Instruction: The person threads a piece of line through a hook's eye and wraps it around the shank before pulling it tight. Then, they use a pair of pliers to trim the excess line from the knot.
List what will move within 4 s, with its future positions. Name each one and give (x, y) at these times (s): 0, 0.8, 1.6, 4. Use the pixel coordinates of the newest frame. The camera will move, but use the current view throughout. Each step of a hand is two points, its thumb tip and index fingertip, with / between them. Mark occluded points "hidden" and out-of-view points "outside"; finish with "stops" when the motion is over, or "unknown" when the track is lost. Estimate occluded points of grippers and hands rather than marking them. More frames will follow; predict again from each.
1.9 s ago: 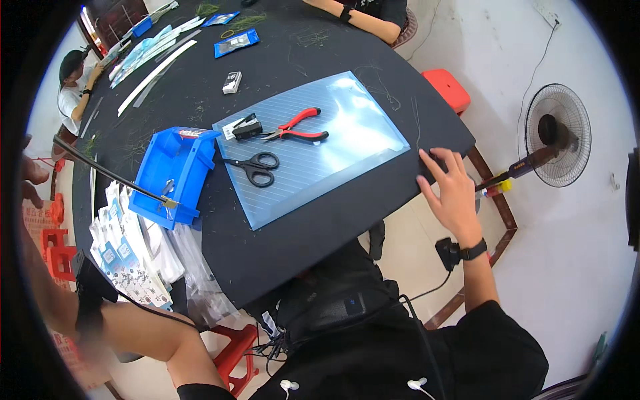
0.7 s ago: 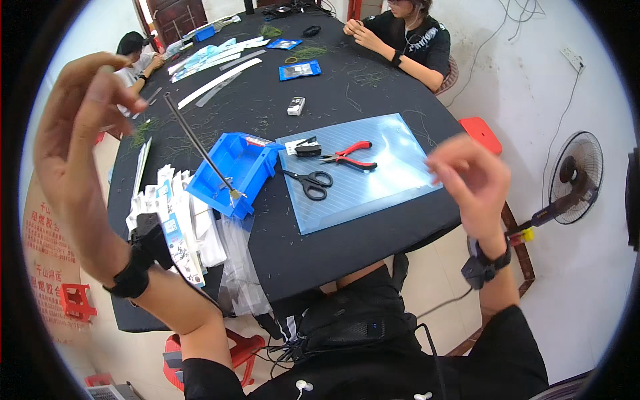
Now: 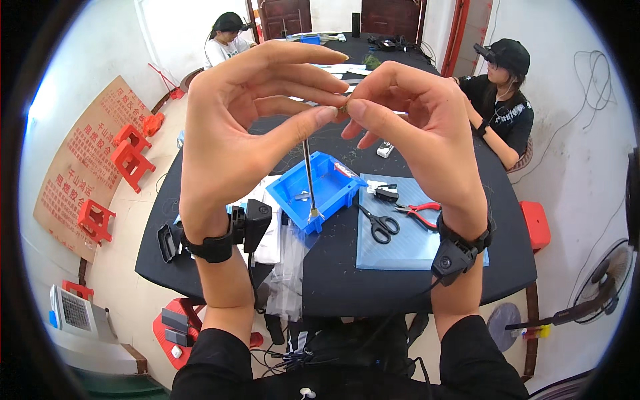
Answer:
thin green fishing line: (346, 103) (312, 115) (256, 140) (286, 72)
left hand: (326, 119)/(329, 55) (307, 123)/(306, 34) (180, 216)/(165, 67) (172, 110)/outside
right hand: (354, 109)/(350, 109) (331, 119)/(329, 114) (282, 144)/(286, 137) (362, 101)/(369, 97)

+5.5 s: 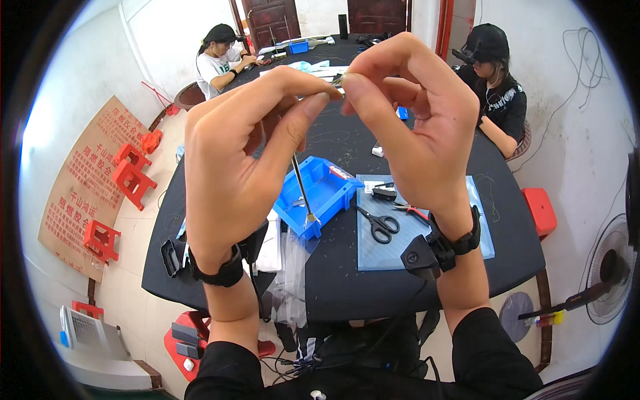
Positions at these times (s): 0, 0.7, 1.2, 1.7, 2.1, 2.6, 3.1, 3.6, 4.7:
red and black pliers: (411, 209) (411, 209) (414, 205) (415, 203) (411, 199) (415, 215) (405, 229) (404, 221) (408, 219)
thin green fishing line: (339, 86) (339, 113) (368, 185) (380, 218) (377, 219) (381, 227) (383, 231) stops
small fishing hook: (340, 82) hidden hidden hidden (380, 219) (385, 226) (385, 230) stops
left hand: (309, 102)/(322, 84) (327, 101)/(325, 103) (437, 218)/(426, 223) (375, 219)/(378, 230) (370, 220)/(375, 228) (376, 227)/(380, 236) (378, 231)/(381, 240) (378, 235)/(382, 244) (378, 234)/(378, 245)
right hand: (352, 85)/(350, 75) (398, 65)/(397, 84) (386, 226)/(394, 216) (421, 210)/(428, 204) (415, 208)/(416, 191) (397, 227)/(400, 210) (395, 232)/(393, 220) stops

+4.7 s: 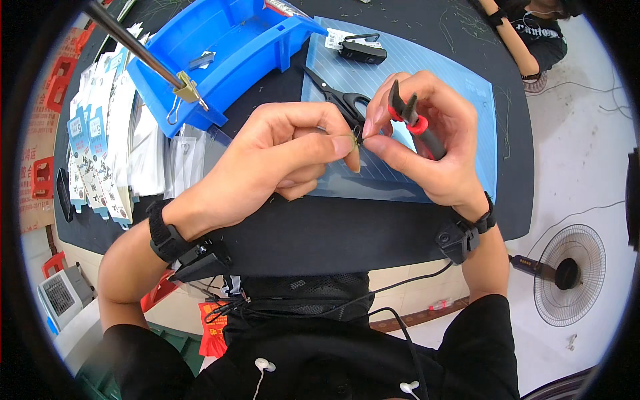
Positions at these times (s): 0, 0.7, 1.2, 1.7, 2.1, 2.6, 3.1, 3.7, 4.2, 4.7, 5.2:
red and black pliers: (412, 120) (412, 122) (402, 116) (398, 127) (403, 132) (398, 135) (394, 135) (388, 133) (383, 131) stops
thin green fishing line: (358, 141) (356, 141) (352, 147) (333, 141) (334, 141) (335, 136) (342, 109) (328, 98) (327, 95) (330, 96) (335, 90)
small fishing hook: (360, 138) (359, 140) (356, 150) (340, 144) (345, 141) (347, 136) (353, 104) (347, 95) (342, 91) (343, 88) (345, 81)
left hand: (343, 137)/(340, 160) (339, 137)/(342, 161) (340, 143)/(331, 164) (319, 131)/(312, 161) (321, 128)/(320, 167) (321, 127)/(319, 160) (326, 99)/(331, 134) (318, 89)/(291, 130) (317, 84)/(309, 131) (317, 88)/(296, 138) (314, 84)/(331, 111)
right hand: (370, 143)/(389, 118) (368, 148)/(386, 119) (374, 139)/(376, 117) (380, 149)/(381, 113) (376, 159)/(379, 118) (374, 159)/(378, 125) (384, 129)/(377, 151) (379, 121)/(373, 153) (373, 122)/(370, 153) (369, 128)/(368, 160) (381, 118)/(371, 163)

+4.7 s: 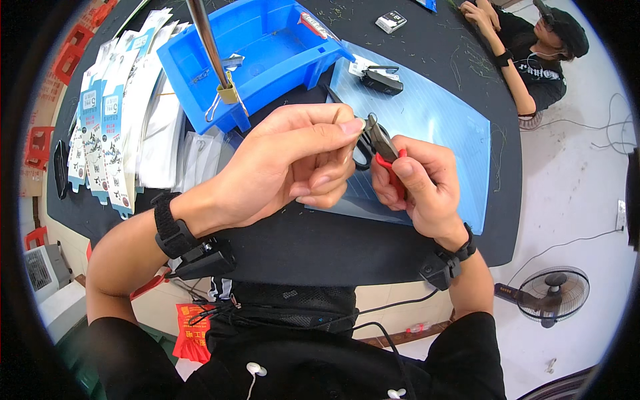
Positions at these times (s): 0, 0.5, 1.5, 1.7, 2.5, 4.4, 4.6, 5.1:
red and black pliers: (391, 158) (392, 156) (379, 169) (379, 182) (380, 193) (419, 122) (436, 113) (437, 137)
thin green fishing line: (364, 124) (368, 119) (345, 141) (341, 150) hidden (351, 129) (355, 132) (369, 166)
small fishing hook: (372, 117) (375, 112) (357, 124) (356, 130) hidden hidden hidden hidden
left hand: (353, 114)/(328, 157) (352, 110)/(360, 137) (356, 150)/(355, 149) (358, 156)/(353, 157) (363, 167)/(352, 173) (344, 117)/(376, 93) (349, 122)/(376, 96) (372, 156)/(388, 123)
right hand: (388, 156)/(381, 183) (400, 149)/(384, 187) (395, 153)/(377, 206) (398, 154)/(378, 219) (399, 152)/(384, 231) (424, 134)/(420, 108) (434, 124)/(434, 108) (386, 170)/(405, 154)

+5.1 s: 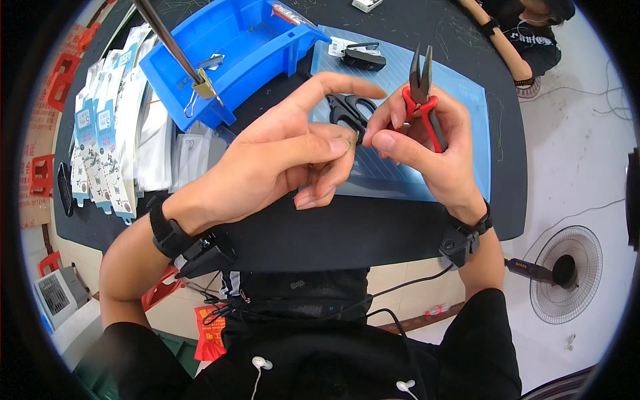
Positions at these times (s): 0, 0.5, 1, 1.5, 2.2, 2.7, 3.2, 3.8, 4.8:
red and black pliers: (420, 103) (404, 105) (399, 105) (400, 97) (397, 95) (417, 99) (400, 113) (398, 116) (399, 124)
thin green fishing line: (352, 141) (353, 144) (354, 145) (369, 134) (361, 137) (351, 108) (350, 97) (351, 101) (351, 111)
small fishing hook: hidden (356, 141) (356, 143) (371, 133) (364, 135) (359, 114) (353, 91) (352, 94) (353, 106)
left hand: (350, 128)/(369, 97) (352, 137)/(363, 83) (352, 139)/(361, 80) (354, 135)/(361, 127) (350, 138)/(348, 142) (338, 111)/(344, 114) (334, 101)/(342, 101) (337, 103)/(343, 103) (342, 113)/(349, 116)
right hand: (371, 144)/(390, 125) (362, 145)/(381, 128) (362, 148)/(378, 129) (374, 140)/(377, 122) (373, 133)/(373, 116) (396, 116)/(397, 97) (402, 133)/(392, 105) (399, 136)/(389, 108) (403, 142)/(392, 119)

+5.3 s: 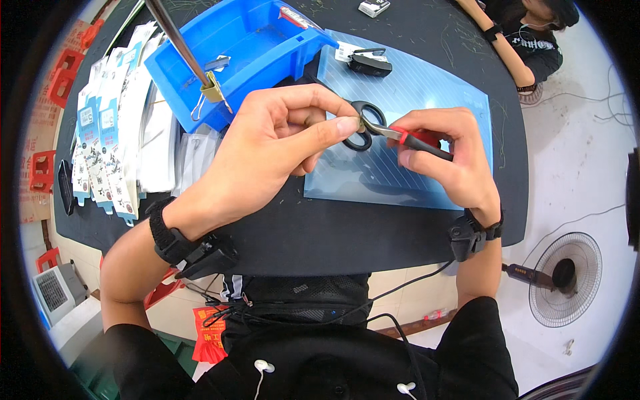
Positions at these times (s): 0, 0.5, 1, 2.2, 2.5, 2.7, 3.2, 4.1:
thin green fishing line: (361, 123) (361, 128) (357, 124) (356, 126) (355, 127) (355, 128) (353, 131) (350, 102)
small fishing hook: (362, 118) (361, 122) (358, 120) (359, 122) (358, 122) (358, 123) (355, 126) (358, 98)
left hand: (354, 125)/(356, 128) (353, 128)/(353, 130) (352, 122)/(353, 132) (352, 124)/(351, 132) (350, 127)/(350, 134) (351, 127)/(349, 136) (350, 134)/(346, 135) (341, 107)/(350, 113)
right hand: (409, 160)/(396, 141) (409, 161)/(396, 136) (407, 160)/(392, 137) (409, 162)/(393, 147) (410, 162)/(395, 149) (408, 162)/(393, 146) (407, 161)/(397, 147) (382, 147)/(388, 157)

